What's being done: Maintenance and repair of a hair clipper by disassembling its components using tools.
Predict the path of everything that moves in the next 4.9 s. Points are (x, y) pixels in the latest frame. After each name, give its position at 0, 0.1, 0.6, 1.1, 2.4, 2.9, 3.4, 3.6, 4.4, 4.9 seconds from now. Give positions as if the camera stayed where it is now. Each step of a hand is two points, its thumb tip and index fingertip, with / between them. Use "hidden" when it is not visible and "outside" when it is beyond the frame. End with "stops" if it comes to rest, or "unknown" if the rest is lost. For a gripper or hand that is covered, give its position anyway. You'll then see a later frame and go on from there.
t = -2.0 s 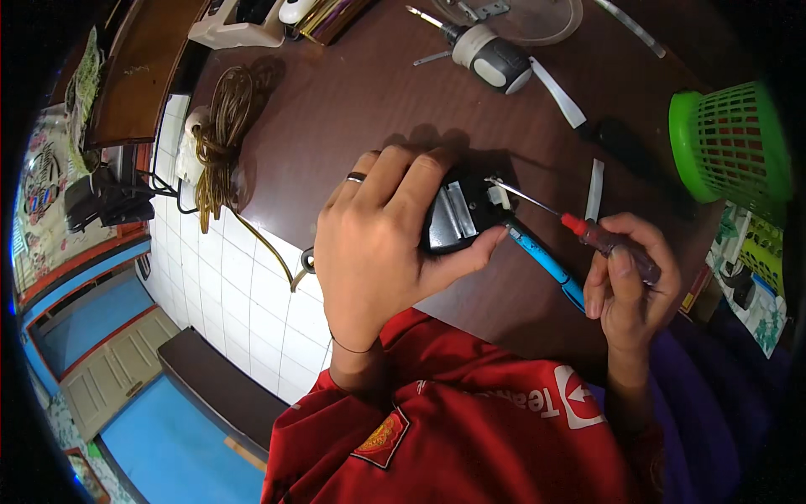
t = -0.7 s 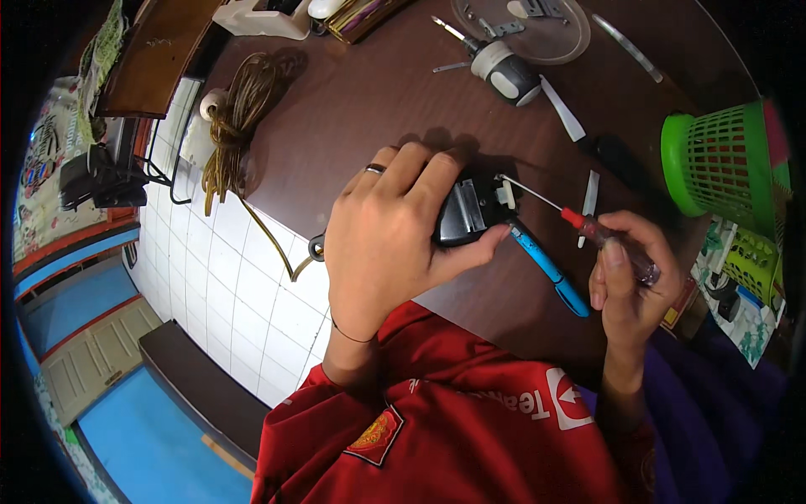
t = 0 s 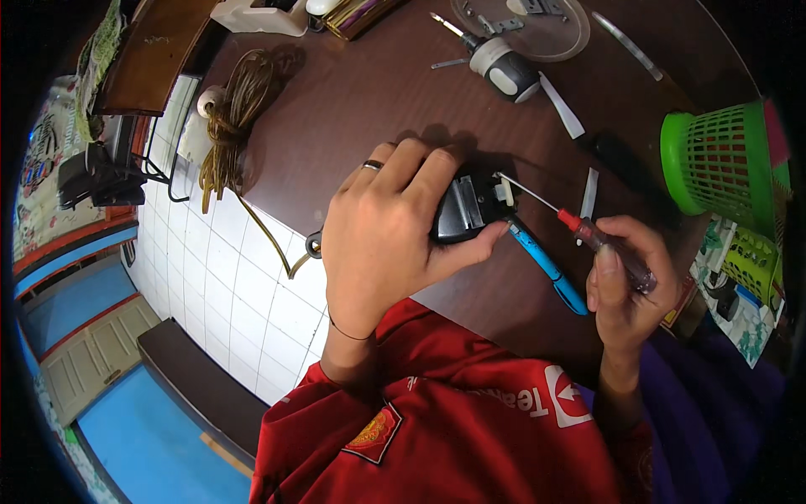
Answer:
black corded hair clipper: (440, 213) (439, 214) (433, 211) (437, 217) (425, 229) (433, 220) (442, 213) (442, 218) stops
red-collared screwdriver: (579, 227) (577, 227) (593, 192) (606, 145) (594, 248) (598, 253) (586, 192) (591, 180) (595, 168) (593, 188)
left hand: (485, 222)/(455, 160) (482, 221)/(456, 159) (508, 243)/(479, 157) (507, 168)/(510, 155) (528, 193)/(534, 194) (509, 145)/(520, 143) (486, 247)/(445, 163) (482, 242)/(453, 167) (480, 244)/(457, 180) (478, 250)/(460, 177)
right hand: (594, 252)/(598, 224) (592, 255)/(597, 224) (617, 174)/(620, 186) (618, 102)/(634, 85) (620, 263)/(632, 239) (612, 281)/(642, 257) (620, 225)/(628, 195) (636, 191)/(641, 154) (626, 187)/(631, 155) (614, 215)/(618, 177)

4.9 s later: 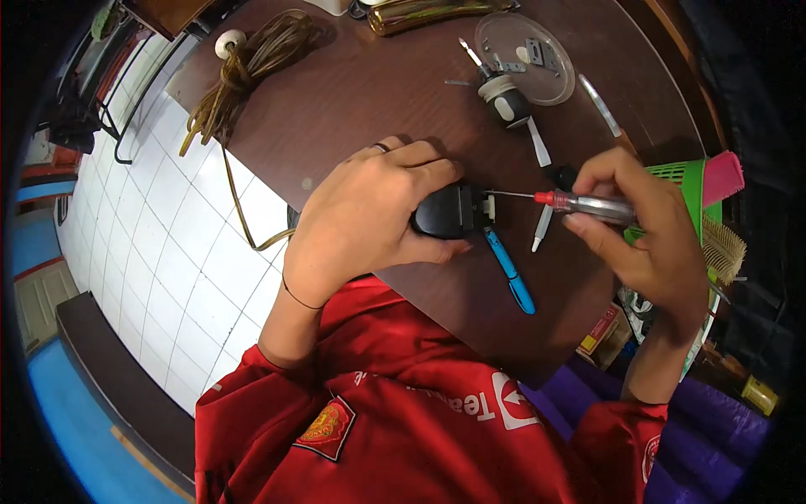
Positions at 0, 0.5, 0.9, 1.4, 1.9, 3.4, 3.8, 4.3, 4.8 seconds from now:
black corded hair clipper: (421, 212) (426, 228) (421, 226) (420, 202) stops
red-collared screwdriver: (562, 202) (558, 210) (554, 205) (602, 127) (535, 74) (550, 242) (551, 242) (545, 246) (554, 242)
left hand: (450, 244)/(448, 179) (440, 254)/(454, 189) (436, 254)/(451, 188) (447, 232)/(449, 168) (449, 228)/(447, 164) (445, 222)/(441, 157) stops
right hand: (575, 223)/(582, 196) (572, 228)/(559, 199) (565, 209)/(557, 212) (610, 143)/(599, 124) (538, 74)/(530, 71) (567, 256)/(559, 239) (569, 254)/(560, 237) (562, 261)/(556, 242) (574, 252)/(568, 235)

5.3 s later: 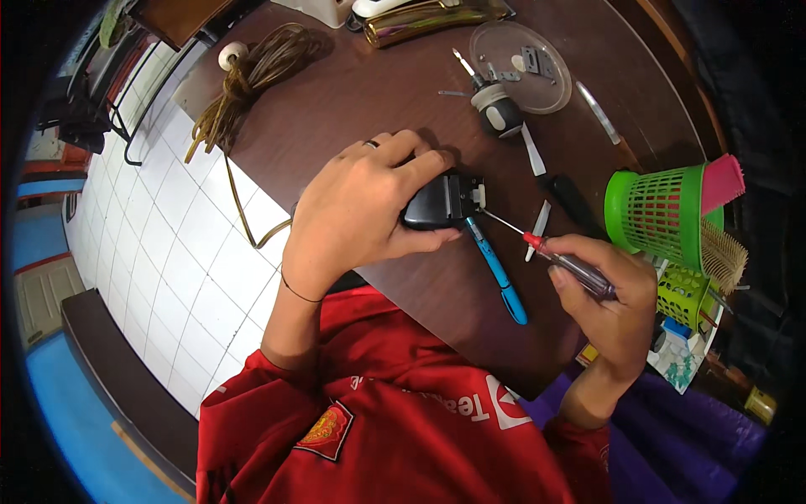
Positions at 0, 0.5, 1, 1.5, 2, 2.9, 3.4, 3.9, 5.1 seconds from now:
red-collared screwdriver: (548, 249) (565, 230) (562, 233) (558, 224) (567, 219) (569, 206) (565, 216) (560, 211) (557, 213)
right hand: (558, 266)/(557, 242) (589, 216)/(577, 218) (582, 218)/(571, 218) (575, 220)/(569, 210) (578, 203)/(588, 190) (570, 210)/(595, 191) (569, 215)/(586, 194) (549, 237)/(570, 189) (566, 223)/(576, 191)

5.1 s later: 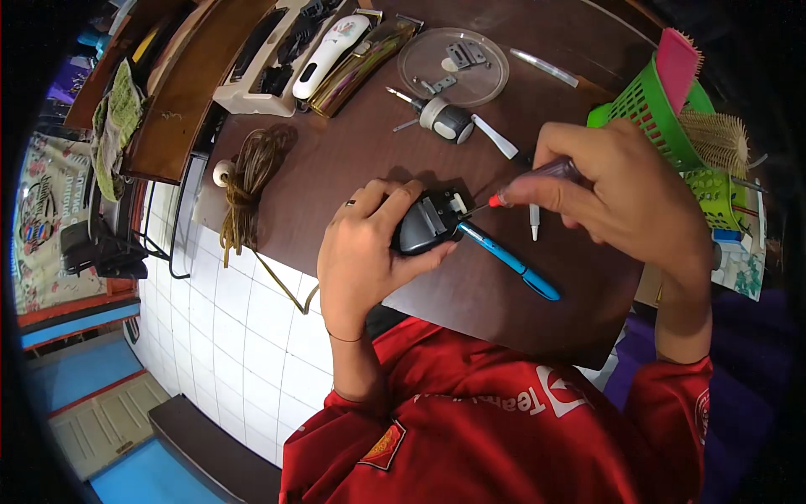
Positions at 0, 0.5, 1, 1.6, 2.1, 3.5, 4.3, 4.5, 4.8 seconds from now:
black corded hair clipper: (405, 232) (407, 231) (410, 241) (405, 236) (411, 215) (403, 248) (400, 268) (397, 272) (397, 253)
red-collared screwdriver: (514, 192) (520, 197) (512, 205) (518, 205) (528, 99) (510, 98) stops
black cleaning brush: (547, 163) (547, 163) (547, 163) (547, 163) (547, 163) (434, 227) (459, 256) (497, 141) (492, 188)
left hand: (445, 246)/(422, 192) (442, 244)/(424, 190) (446, 254)/(427, 198) (446, 248)/(419, 191) (457, 223)/(402, 159) (433, 255)/(387, 212) (453, 288)/(407, 251) (447, 289)/(392, 225) (407, 262)/(379, 205)
right hand: (534, 194)/(531, 159) (535, 203)/(523, 186) (527, 216)/(521, 206) (534, 197)/(534, 204) (541, 124)/(541, 100) (465, 236)/(442, 199) (502, 237)/(463, 221) (527, 193)/(503, 156) (534, 223)/(505, 180)

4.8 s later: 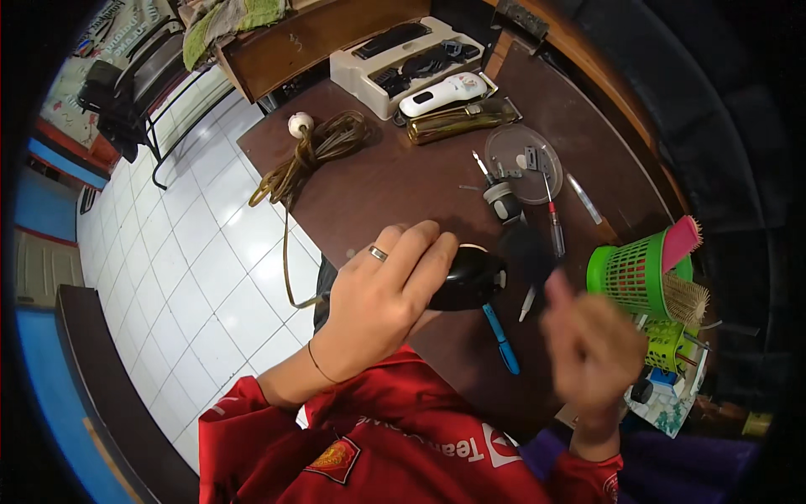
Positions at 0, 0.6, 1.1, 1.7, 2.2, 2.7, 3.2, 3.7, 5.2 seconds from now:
black corded hair clipper: (435, 282) (420, 272) (412, 286) (405, 255) (401, 253) (409, 248) (409, 246) (402, 257) (411, 255)
black cleaning brush: (542, 271) (494, 271) (518, 264) (581, 255) (578, 252) (578, 250) hidden hidden (576, 249)
small metal plate with holes: (510, 173) (510, 173) (510, 173) (510, 173) (510, 173) (510, 173) (510, 173) (516, 161) (436, 240)
left hand: (432, 293)/(448, 240) (411, 282)/(428, 235) (445, 333)/(444, 267) (425, 279)/(413, 227) (423, 282)/(414, 221) (435, 265)/(427, 219) (433, 255)/(417, 204) (416, 240)/(399, 191) (406, 242)/(443, 219)
right hand: (548, 306)/(549, 269) (521, 300)/(514, 267) (525, 287)/(523, 249) (575, 263)/(578, 248) (563, 269)/(571, 254) (566, 272)/(571, 267) (554, 211)/(555, 198) (525, 171)/(526, 164) (431, 264)/(457, 229)

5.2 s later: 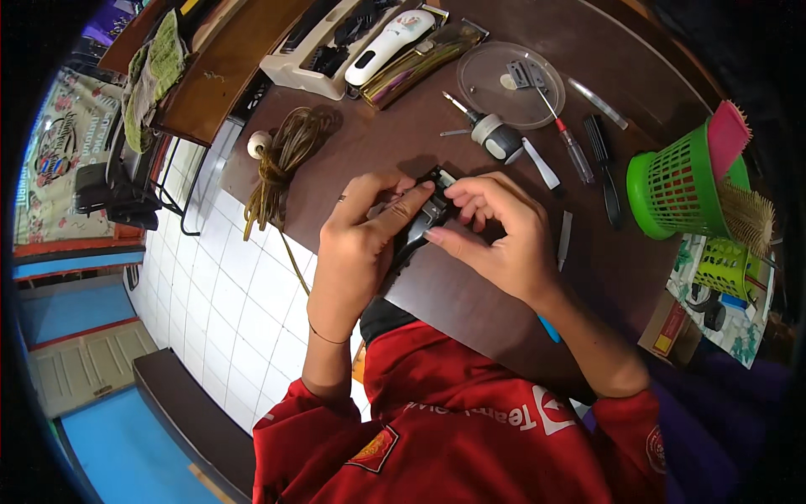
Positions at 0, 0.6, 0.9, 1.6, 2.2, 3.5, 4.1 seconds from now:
left hand: (400, 222)/(427, 185) (398, 201)/(413, 175) (411, 190)/(416, 176) (403, 195)/(412, 182) unknown
right hand: (435, 236)/(450, 189) (437, 219)/(447, 172) (434, 222)/(446, 174) (438, 222)/(447, 173) (434, 230)/(448, 194) (435, 225)/(447, 171) (435, 230)/(449, 176)

